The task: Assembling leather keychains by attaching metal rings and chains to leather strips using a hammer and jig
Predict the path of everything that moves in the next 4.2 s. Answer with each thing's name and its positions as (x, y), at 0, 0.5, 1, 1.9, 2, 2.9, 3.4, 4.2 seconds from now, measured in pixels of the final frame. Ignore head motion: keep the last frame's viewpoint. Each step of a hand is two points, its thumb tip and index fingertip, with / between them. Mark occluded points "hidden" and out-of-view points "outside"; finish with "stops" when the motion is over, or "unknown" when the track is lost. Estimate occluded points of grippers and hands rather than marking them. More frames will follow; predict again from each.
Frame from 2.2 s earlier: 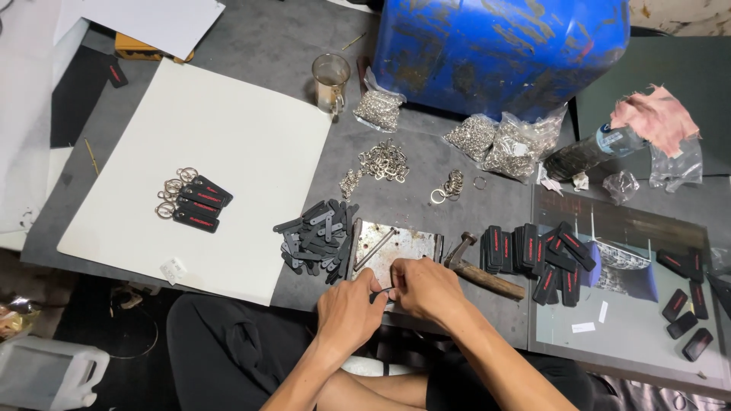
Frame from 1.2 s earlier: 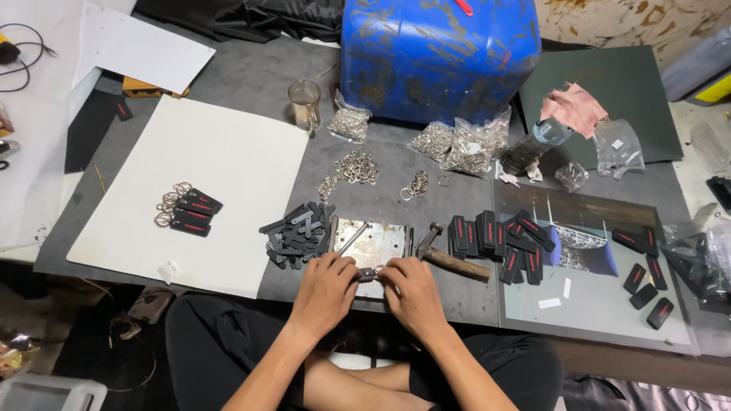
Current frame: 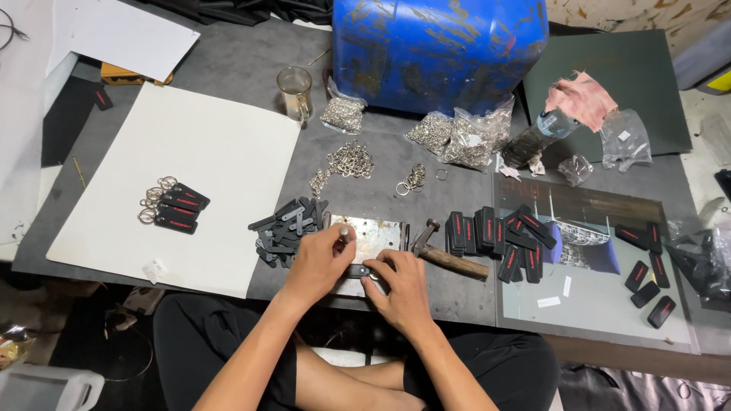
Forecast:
black leather keychain with metal ring: (361, 272) (373, 278) (363, 275) (363, 275) (363, 275) (363, 275) (363, 275) (380, 318)
steel rivet punch: (343, 237) (358, 261) (366, 264) (369, 261) (365, 261) (350, 237) (363, 229) (347, 243)
wooden-handled hammer: (447, 260) (447, 260) (447, 260) (458, 302) (401, 282) (447, 266) (436, 265) (443, 271)
left hand: (352, 244)/(349, 243) (366, 265)/(367, 265) (366, 267)/(371, 272) (362, 267)/(363, 270) (358, 270)/(368, 267) (358, 246)/(358, 249) (361, 241)/(358, 233) (372, 326)/(379, 315)
right hand: (362, 279)/(365, 265) (363, 280)/(366, 267) (408, 268)/(401, 251) (429, 317)/(438, 310) (399, 310)/(406, 290) (442, 284)/(450, 274) (446, 280)/(443, 260) (395, 316)/(389, 307)

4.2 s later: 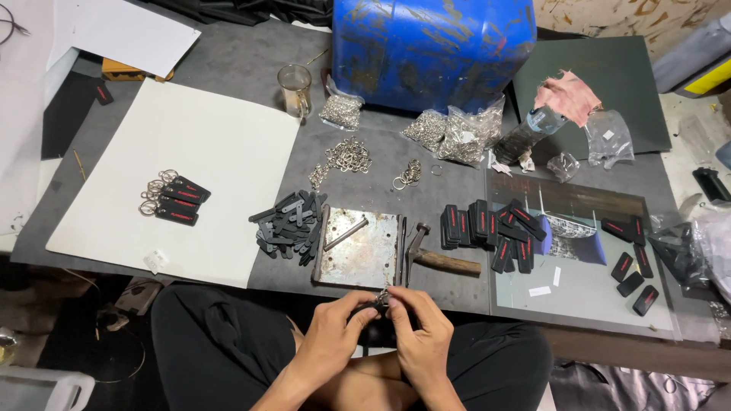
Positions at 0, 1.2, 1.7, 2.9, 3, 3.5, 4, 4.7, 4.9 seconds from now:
black leather keychain with metal ring: (380, 300) (371, 342) (341, 308) (183, 258) (167, 239) (163, 226) stops
left hand: (372, 311)/(378, 301) (367, 343)/(367, 350) (339, 304)/(348, 289) (152, 253)/(152, 241) (137, 235)/(135, 222) (146, 231)/(135, 214) (155, 247)/(152, 232) (257, 284)/(266, 275) (261, 276)/(261, 260)
right hand: (394, 300)/(389, 291) (384, 326)/(382, 342) (348, 334)/(348, 322) (211, 263)/(213, 278) (196, 242)/(196, 259) (184, 239)/(192, 229) (259, 250)/(264, 245) (278, 242)/(278, 234) (289, 257)/(286, 254)

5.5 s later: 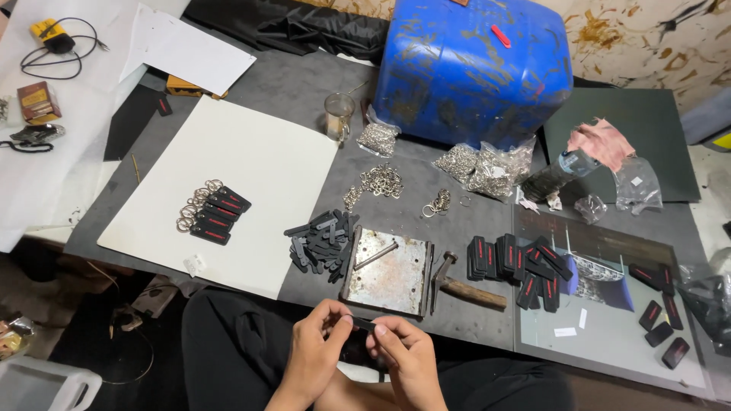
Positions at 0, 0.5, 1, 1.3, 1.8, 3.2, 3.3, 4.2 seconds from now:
small black leather strip: (361, 324) (393, 349) (398, 351) (396, 347) (392, 354) (393, 282) stops
left hand: (347, 318)/(350, 325) (391, 346)/(389, 349) (394, 348)/(398, 348) (389, 350)/(391, 351) (382, 353)/(386, 359) (360, 300)/(364, 302) (359, 299)/(363, 300) (389, 291)/(391, 286)
right hand: (376, 326)/(371, 325) (404, 348)/(398, 358) (407, 346)/(400, 352) (405, 347)/(400, 343) (396, 355)/(392, 354) (418, 282)/(414, 270) (419, 285)/(414, 275) (510, 269)/(514, 268)

